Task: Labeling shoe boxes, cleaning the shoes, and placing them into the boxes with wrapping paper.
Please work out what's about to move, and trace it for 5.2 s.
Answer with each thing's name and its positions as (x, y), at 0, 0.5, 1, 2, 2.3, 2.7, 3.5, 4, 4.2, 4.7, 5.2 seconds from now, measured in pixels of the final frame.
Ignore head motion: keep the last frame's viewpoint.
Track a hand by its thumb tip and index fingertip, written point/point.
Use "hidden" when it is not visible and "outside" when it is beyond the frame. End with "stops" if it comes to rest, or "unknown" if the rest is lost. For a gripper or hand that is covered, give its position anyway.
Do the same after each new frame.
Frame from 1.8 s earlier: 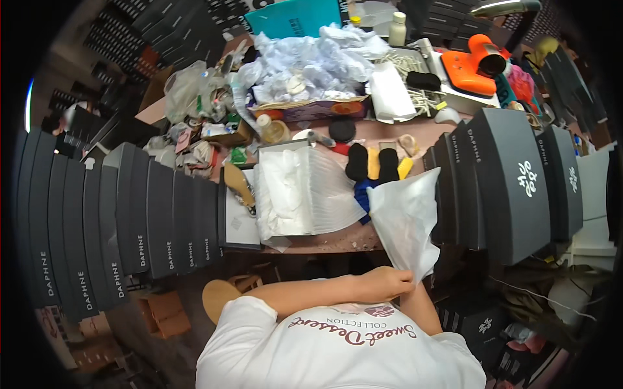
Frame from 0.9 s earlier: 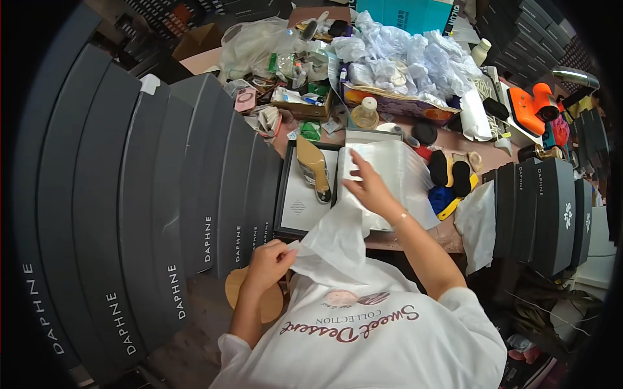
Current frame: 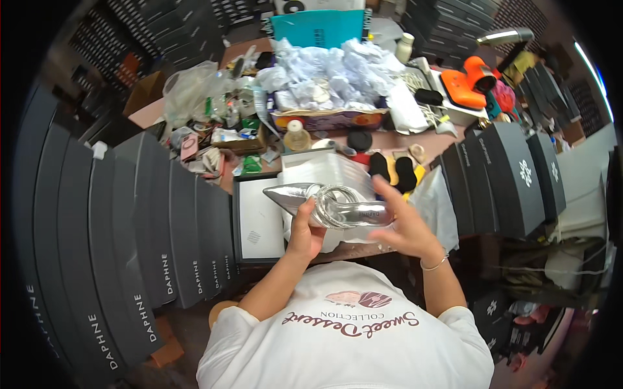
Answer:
white dust bag: (329, 236) (358, 179) (366, 205) (376, 192) (314, 169) (311, 171) (303, 185) (319, 175) (315, 157) (348, 174) (381, 188)
silver high-heeled shoe: (329, 205) (409, 227) (386, 221) hidden hidden (367, 223) (344, 205) (376, 228) (353, 242) (351, 219) (380, 218)
left hand: (309, 198)/(323, 191) (344, 162)/(345, 140) (347, 201)/(356, 189) (308, 189)/(312, 185) (272, 138)/(284, 130) (268, 158)/(277, 152) (327, 249)/(324, 226) (313, 206)/(313, 205) (317, 182)/(312, 186) (354, 200)/(346, 198) (361, 200)/(356, 186)
right hand: (372, 230)/(377, 179) (436, 278)/(432, 218) (402, 222)/(382, 215) (365, 213)/(375, 186) (362, 245)/(356, 225) (377, 251)/(377, 238) (353, 220)/(345, 210) (391, 249)/(381, 237) (380, 265)/(367, 256) (354, 246)/(355, 231) (393, 218)/(388, 201)

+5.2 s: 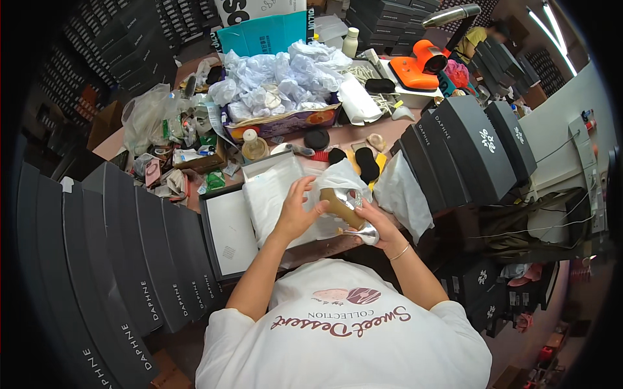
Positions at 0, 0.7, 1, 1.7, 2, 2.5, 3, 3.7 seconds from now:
white dust bag: (341, 181) (371, 170) (372, 178) (380, 173) (378, 179) (348, 183) (351, 184) (276, 187)
silver high-heeled shoe: (348, 211) (370, 202) (370, 215) (367, 213) hidden hidden hidden hidden
left hand: (322, 196)/(315, 183) (351, 197)/(361, 185) (352, 187)/(357, 175) (348, 204)/(365, 191) (362, 245)/(380, 221) (318, 193)/(294, 162) (359, 247)/(371, 238) (262, 199)/(266, 193)
right hand: (358, 207)/(350, 192) (384, 187)/(377, 180) (373, 199)/(368, 195) (371, 195)/(363, 189) (382, 201)/(378, 183) (359, 221)/(357, 198) (344, 196)/(345, 173) (285, 212)/(284, 190)

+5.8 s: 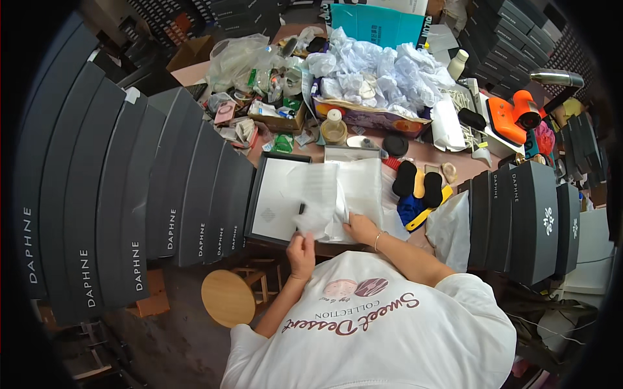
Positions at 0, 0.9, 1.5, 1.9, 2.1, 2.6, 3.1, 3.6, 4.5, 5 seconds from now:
white dust bag with a shoe inside: (450, 230) (448, 233) (450, 224) (345, 190) (279, 202) (297, 218) (349, 191) (332, 200) hidden hidden
white foam wrapping sheet: (313, 197) (366, 197) (375, 190) (375, 190) (375, 190) (375, 190) (375, 190) (367, 185) (324, 204) hidden
gray shoe box base: (352, 194) (352, 194) (352, 194) (352, 194) (352, 194) (352, 194) (352, 194) (352, 194) (352, 194) (321, 196)
gray DAPHNE shoe box lid: (276, 198) (276, 198) (276, 198) (276, 198) (276, 198) (276, 198) (276, 198) (276, 198) (271, 192) (324, 194)
left hand: (306, 235)/(308, 236) (338, 228)/(341, 195) (392, 202)/(393, 201) (356, 199)/(362, 196) (300, 191)/(313, 189) (299, 202)/(300, 199) (356, 209)/(342, 193) (344, 225)/(333, 208) (246, 229)/(257, 224) (296, 203)/(298, 201)
right hand: (344, 226)/(350, 221) (428, 251)/(441, 235) (477, 218)/(478, 205) (326, 252)/(315, 239) (333, 260)/(321, 264) (365, 229)/(355, 217) (351, 231)/(350, 219) (347, 215)/(358, 197) (336, 230)/(353, 203) (339, 195)/(352, 200)

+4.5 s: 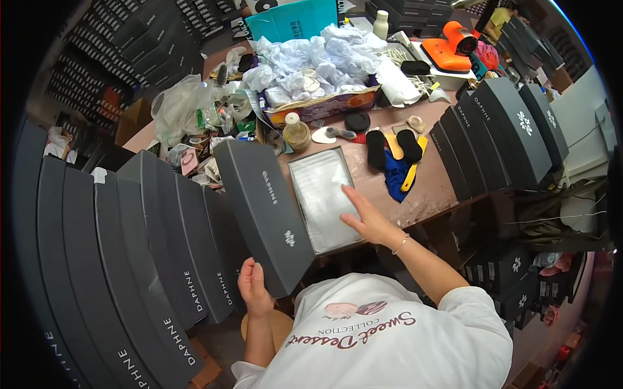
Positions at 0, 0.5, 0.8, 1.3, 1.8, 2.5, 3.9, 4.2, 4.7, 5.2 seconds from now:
gray shoe box base: (326, 200) (310, 198) (341, 214) (518, 371) (502, 354) (510, 360) hidden hidden hidden hidden
gray DAPHNE shoe box lid: (265, 214) (312, 195) (344, 214) (530, 367) (506, 358) (514, 363) hidden hidden hidden hidden
gray shoe box base: hidden hidden hidden hidden hidden hidden (249, 277) (327, 231) (339, 202) (330, 185)
gray DAPHNE shoe box lid: hidden hidden hidden hidden hidden hidden (231, 186) (321, 217) (336, 196) (259, 237)
left hand: (259, 260)/(267, 250) (291, 215)/(291, 213) (307, 229)/(312, 226) (432, 292)/(438, 282) (422, 289)/(425, 279) (340, 295)/(339, 283) (248, 308)/(260, 263) (290, 230)/(299, 223) (312, 226)/(301, 218) (335, 220)/(338, 209)
right hand: (341, 220)/(345, 189) (326, 189)/(340, 189) (362, 241)/(373, 212) (502, 385)/(510, 367) (492, 366)/(484, 365) (524, 299)/(537, 295) (440, 276)/(460, 323) (372, 253)/(355, 242) (362, 202)/(357, 202) (355, 224)/(344, 218)

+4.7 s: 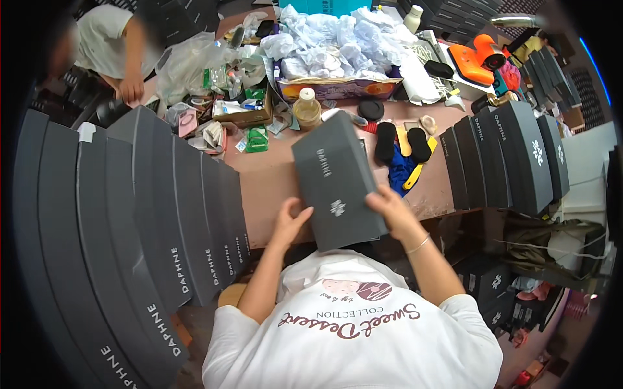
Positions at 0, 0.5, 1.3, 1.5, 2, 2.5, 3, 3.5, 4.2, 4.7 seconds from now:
gray shoe box base: (341, 190) (333, 167) stops
gray DAPHNE shoe box lid: (338, 182) (252, 208) stops
cream high-heeled shoe: hidden (354, 183) (322, 184) (329, 184) (311, 173) (321, 180) (325, 187) (324, 192) (311, 185) (322, 186)
white dust bag: hidden (343, 166) (349, 133) stops
crumpled paper stuffing wad: hidden hidden (320, 176) (328, 177) (340, 181) hidden hidden hidden (323, 181) (316, 176)
left hand: (308, 209)/(297, 198) (332, 207)/(337, 195) (317, 180)/(322, 175) (326, 180)/(319, 170) (309, 174)/(290, 162) (306, 175)/(316, 171) (313, 184)/(315, 177) (311, 188)/(320, 182) (301, 179)/(307, 176) (317, 188)/(313, 180)
right hand: (367, 195)/(360, 193) (352, 214)/(341, 206) (349, 211)/(344, 200) (331, 186)/(336, 167) (347, 187)/(343, 171) (332, 187)/(326, 174) (328, 189)/(327, 183) (319, 174)/(307, 139) (329, 185)/(333, 172) (322, 184)/(323, 172)

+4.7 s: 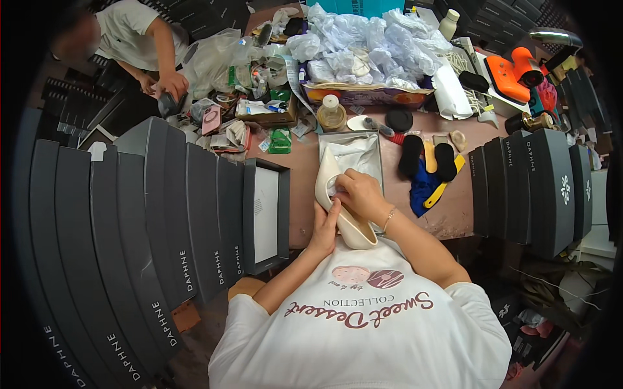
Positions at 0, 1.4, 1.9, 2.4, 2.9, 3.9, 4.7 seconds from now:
cream high-heeled shoe: (339, 198) (300, 186) stops
cream high-heeled shoe: hidden hidden hidden hidden hidden (381, 198) (333, 202)
white dust bag: (355, 158) (340, 166) (350, 189) (360, 187) (389, 196) (262, 138) (291, 162)
crumpled paper stuffing wad: hidden hidden hidden hidden hidden (372, 191) (342, 191)
small white packet: hidden hidden (350, 183) (431, 259) hidden hidden hidden
left hand: (332, 201)/(331, 191) (351, 191)/(326, 164) (342, 211)/(327, 185) (331, 208)/(327, 191) (353, 218)/(348, 195) (240, 151)/(236, 146) (312, 183)/(334, 182)
right hand: (338, 197)/(340, 186) (357, 171)/(349, 162) (355, 189)/(353, 174) (437, 257)/(435, 257) (454, 220)/(450, 213) (406, 209)/(393, 209) (347, 198)/(340, 178)

